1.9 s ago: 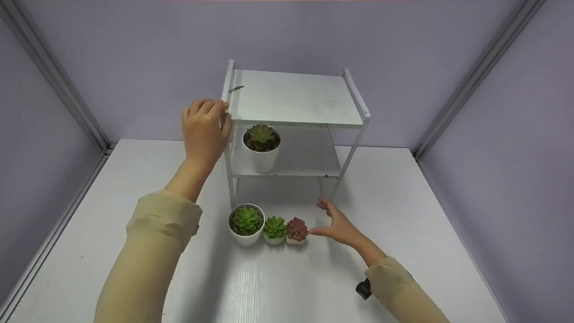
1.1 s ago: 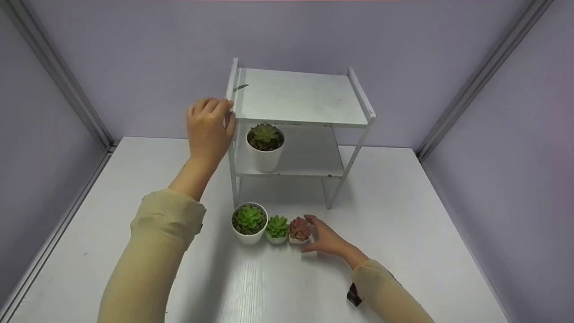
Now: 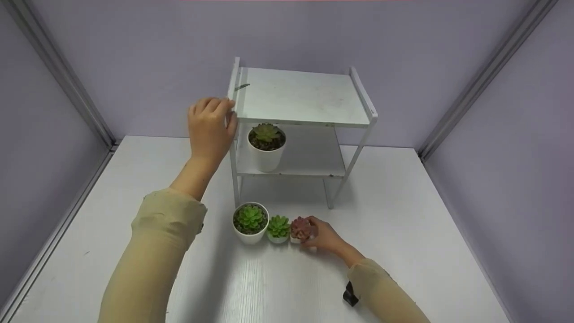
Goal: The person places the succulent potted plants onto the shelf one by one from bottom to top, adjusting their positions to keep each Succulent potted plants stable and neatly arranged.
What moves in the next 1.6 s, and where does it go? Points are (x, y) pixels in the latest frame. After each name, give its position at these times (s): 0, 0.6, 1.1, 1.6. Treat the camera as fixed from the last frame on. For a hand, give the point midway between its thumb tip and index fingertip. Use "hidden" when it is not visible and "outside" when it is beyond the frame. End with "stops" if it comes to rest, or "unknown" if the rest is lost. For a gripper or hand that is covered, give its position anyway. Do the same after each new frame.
red succulent in small square white pot: (301, 231) (306, 226) (310, 222) (313, 217)
right hand: (299, 234) (305, 228) (309, 225) (311, 220)

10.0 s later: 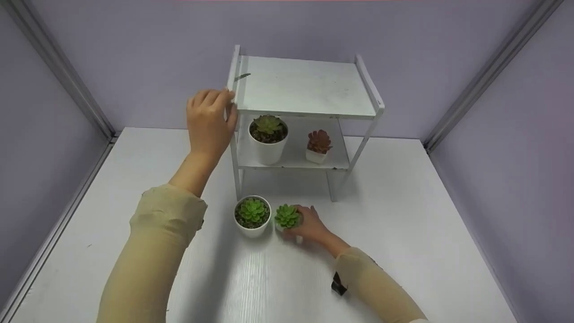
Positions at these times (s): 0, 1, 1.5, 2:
green succulent in small round white pot: (287, 218) (294, 198) (292, 186) (286, 171)
right hand: (284, 220) (291, 200) (287, 188) (283, 172)

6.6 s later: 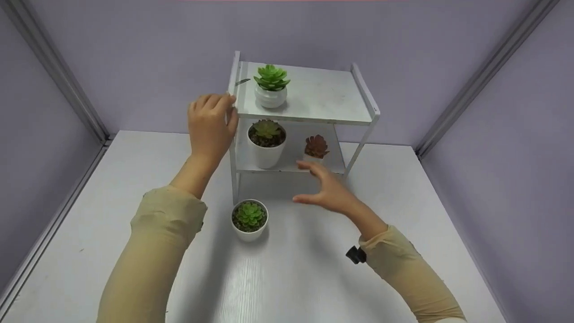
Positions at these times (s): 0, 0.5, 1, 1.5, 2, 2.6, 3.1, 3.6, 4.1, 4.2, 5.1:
bright green succulent in tall white pot: (249, 220) (249, 220) (249, 220) (249, 220) (249, 220) (250, 219) (250, 219) (253, 218) (269, 221) (271, 220) (300, 200)
right hand: (293, 179) (286, 210) (275, 220) (267, 221) (260, 221) (252, 220) (251, 218) (255, 217) (270, 218) (273, 218) (301, 198)

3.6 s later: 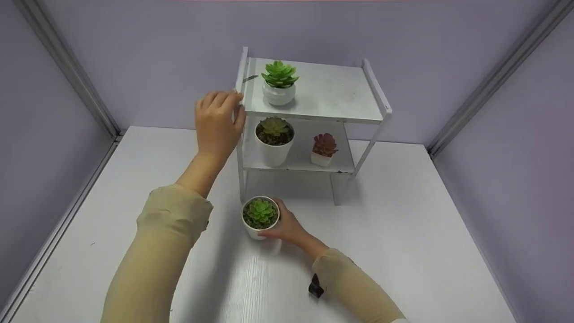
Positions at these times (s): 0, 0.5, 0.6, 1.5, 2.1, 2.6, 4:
bright green succulent in tall white pot: (260, 216) (275, 219) (278, 218) (307, 199) (319, 192) (332, 182) (354, 159)
right hand: (261, 215) (277, 217) (280, 216) (309, 197) (320, 190) (334, 179) (358, 152)

